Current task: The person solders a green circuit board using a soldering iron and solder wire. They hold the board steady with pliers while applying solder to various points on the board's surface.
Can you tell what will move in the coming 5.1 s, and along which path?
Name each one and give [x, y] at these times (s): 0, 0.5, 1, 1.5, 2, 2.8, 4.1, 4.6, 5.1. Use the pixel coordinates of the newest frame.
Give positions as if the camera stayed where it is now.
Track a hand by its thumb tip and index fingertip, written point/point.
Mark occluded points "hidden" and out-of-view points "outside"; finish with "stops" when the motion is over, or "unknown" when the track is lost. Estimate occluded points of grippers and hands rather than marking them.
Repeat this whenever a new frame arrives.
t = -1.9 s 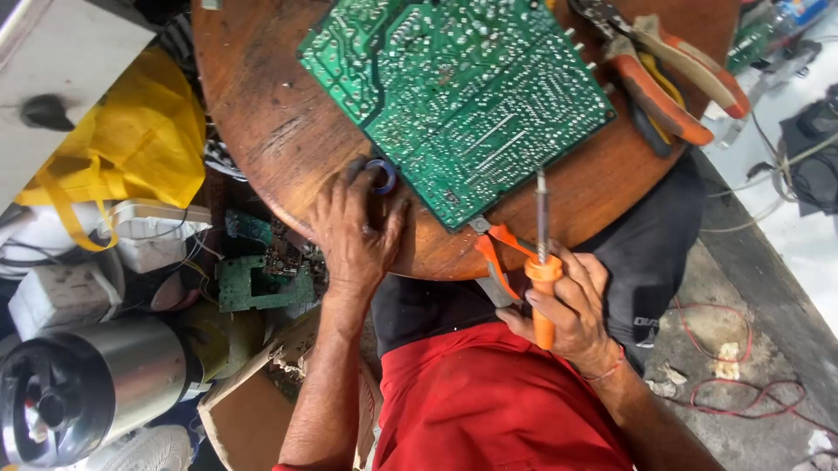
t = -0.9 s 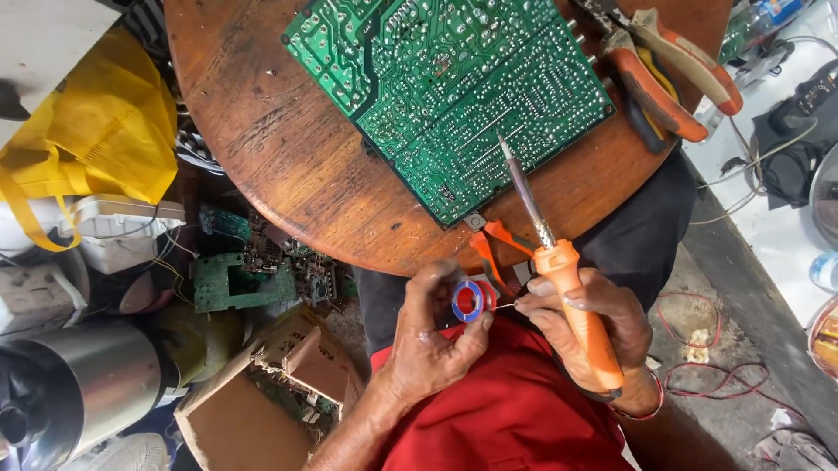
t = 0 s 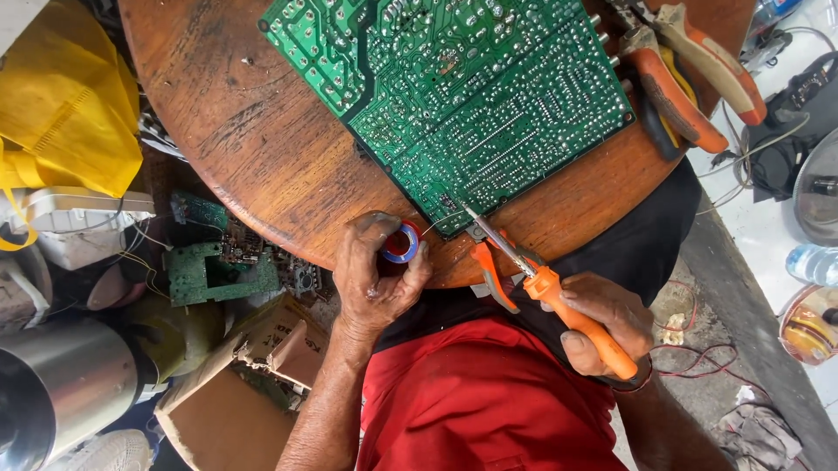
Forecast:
orange-handled soldering iron: [543, 285] [544, 284] [548, 280] [803, 38] outside outside [540, 275] stops
right hand: [569, 334]/[570, 298] [572, 330]/[571, 297] [571, 321]/[564, 285] [805, 96]/[742, 109] outside outside [554, 312]/[558, 286] stops

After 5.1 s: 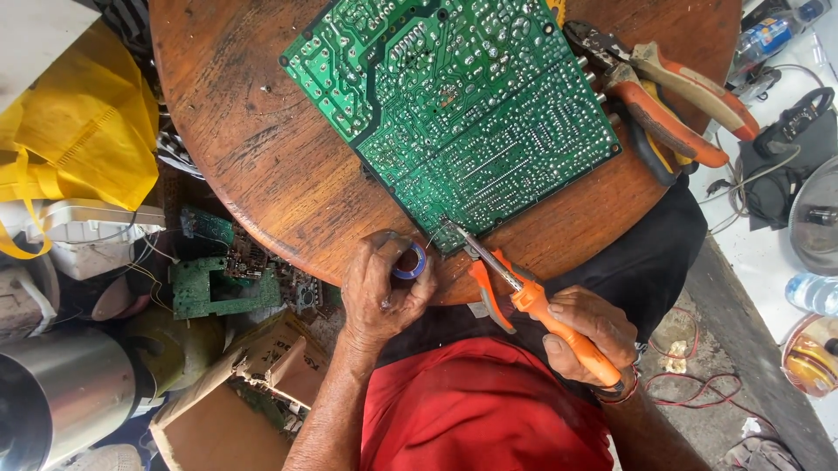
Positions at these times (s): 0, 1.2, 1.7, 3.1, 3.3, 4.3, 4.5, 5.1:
left hand: [426, 257]/[407, 244] [429, 255]/[414, 247] [427, 257]/[409, 247] [437, 258]/[424, 249] [437, 258]/[425, 251] [433, 258]/[419, 247] stops

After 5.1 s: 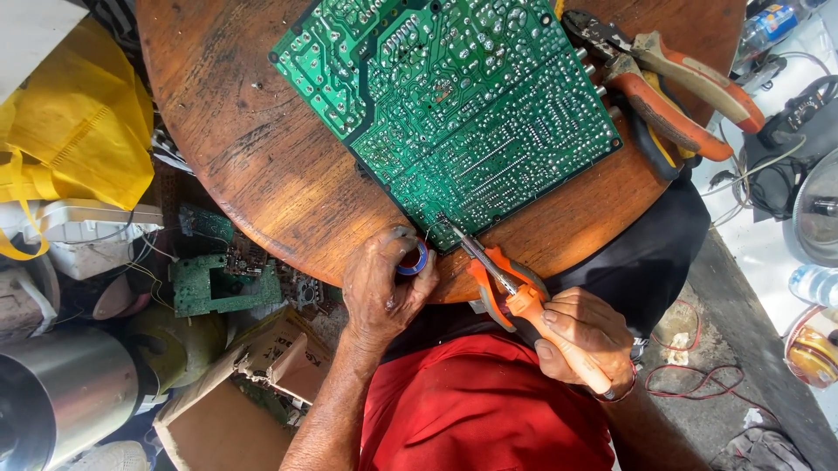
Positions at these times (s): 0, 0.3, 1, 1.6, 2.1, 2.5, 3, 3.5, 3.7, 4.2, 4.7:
orange-handled soldering iron: [526, 302] [519, 303] [516, 305] [527, 298] [537, 300] [526, 295] [531, 291] [535, 285] [543, 274] stops
right hand: [540, 341]/[545, 317] [531, 339]/[541, 317] [525, 331]/[530, 321] [539, 332]/[548, 311] [564, 334]/[570, 315] [547, 334]/[554, 311] [558, 324]/[562, 303] [563, 319]/[565, 292] [573, 298]/[570, 281] [575, 295]/[566, 273] [576, 304]/[571, 279]

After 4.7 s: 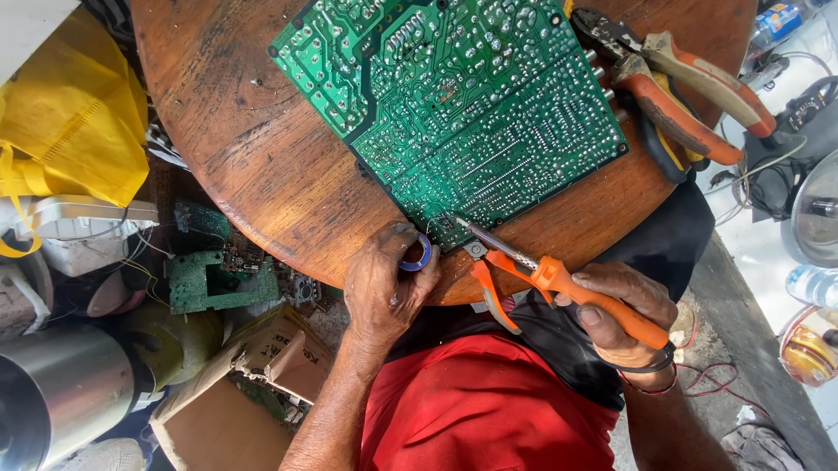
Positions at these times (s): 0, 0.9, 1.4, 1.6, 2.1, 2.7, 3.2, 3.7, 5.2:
orange-handled soldering iron: [551, 276] [532, 297] [533, 299] [532, 297] [533, 295] [539, 299] [525, 300] [526, 302] [518, 297]
right hand: [581, 308]/[575, 283] [539, 331]/[542, 320] [541, 335]/[547, 318] [540, 333]/[554, 316] [554, 337]/[566, 309] [561, 334]/[571, 312] [543, 337]/[552, 316] [543, 337]/[551, 315] [541, 335]/[540, 301]

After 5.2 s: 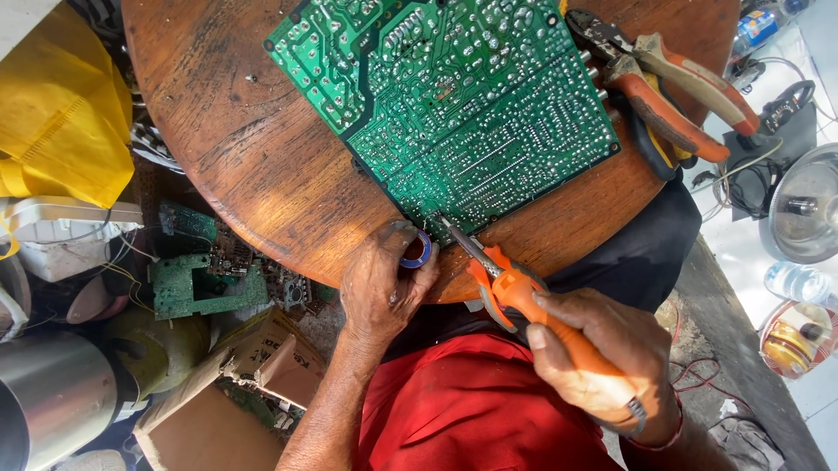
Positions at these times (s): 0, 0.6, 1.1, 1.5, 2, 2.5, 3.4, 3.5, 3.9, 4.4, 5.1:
orange-handled soldering iron: [516, 290] [517, 301] [513, 300] [524, 291] [544, 296] [527, 293] stops
right hand: [538, 327]/[537, 294] [540, 345]/[543, 330] [521, 335]/[534, 314] [544, 327]/[552, 300] [566, 334]/[576, 309] [547, 330]/[550, 308] [549, 337]/[554, 312] [545, 337]/[548, 311] stops

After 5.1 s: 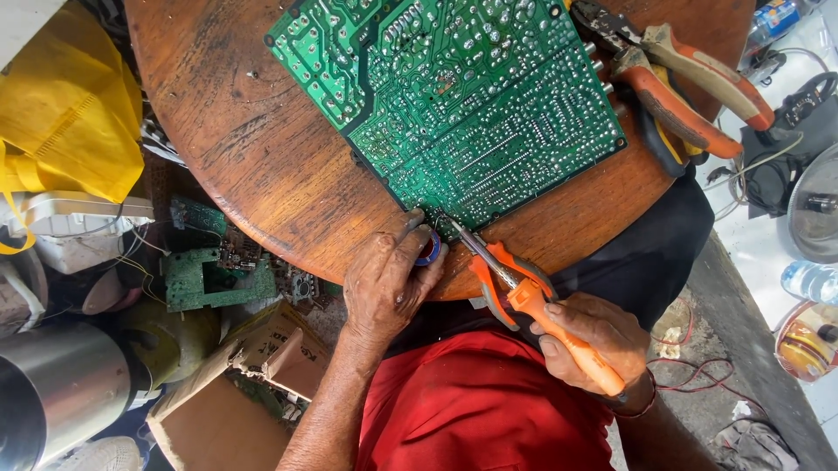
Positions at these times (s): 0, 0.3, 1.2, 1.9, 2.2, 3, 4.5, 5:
orange-handled soldering iron: [526, 297] [528, 298] [530, 300] [521, 301] [524, 300] [522, 301] [545, 239] [605, 281]
blue and red solder wire spool: [427, 247] [427, 247] [424, 249] [424, 247] [414, 248] [414, 243] [396, 249] [316, 171]
left hand: [441, 244]/[422, 229] [441, 247]/[422, 228] [441, 247]/[418, 230] [438, 245]/[419, 229] [431, 246]/[408, 233] [431, 241]/[409, 227] [415, 250]/[388, 235] [335, 161]/[309, 144]
right hand: [545, 337]/[550, 310] [547, 338]/[553, 312] [546, 338]/[554, 313] [536, 341]/[543, 315] [541, 341]/[546, 314] [537, 343]/[543, 315] [587, 248]/[571, 230] [606, 327]/[618, 320]

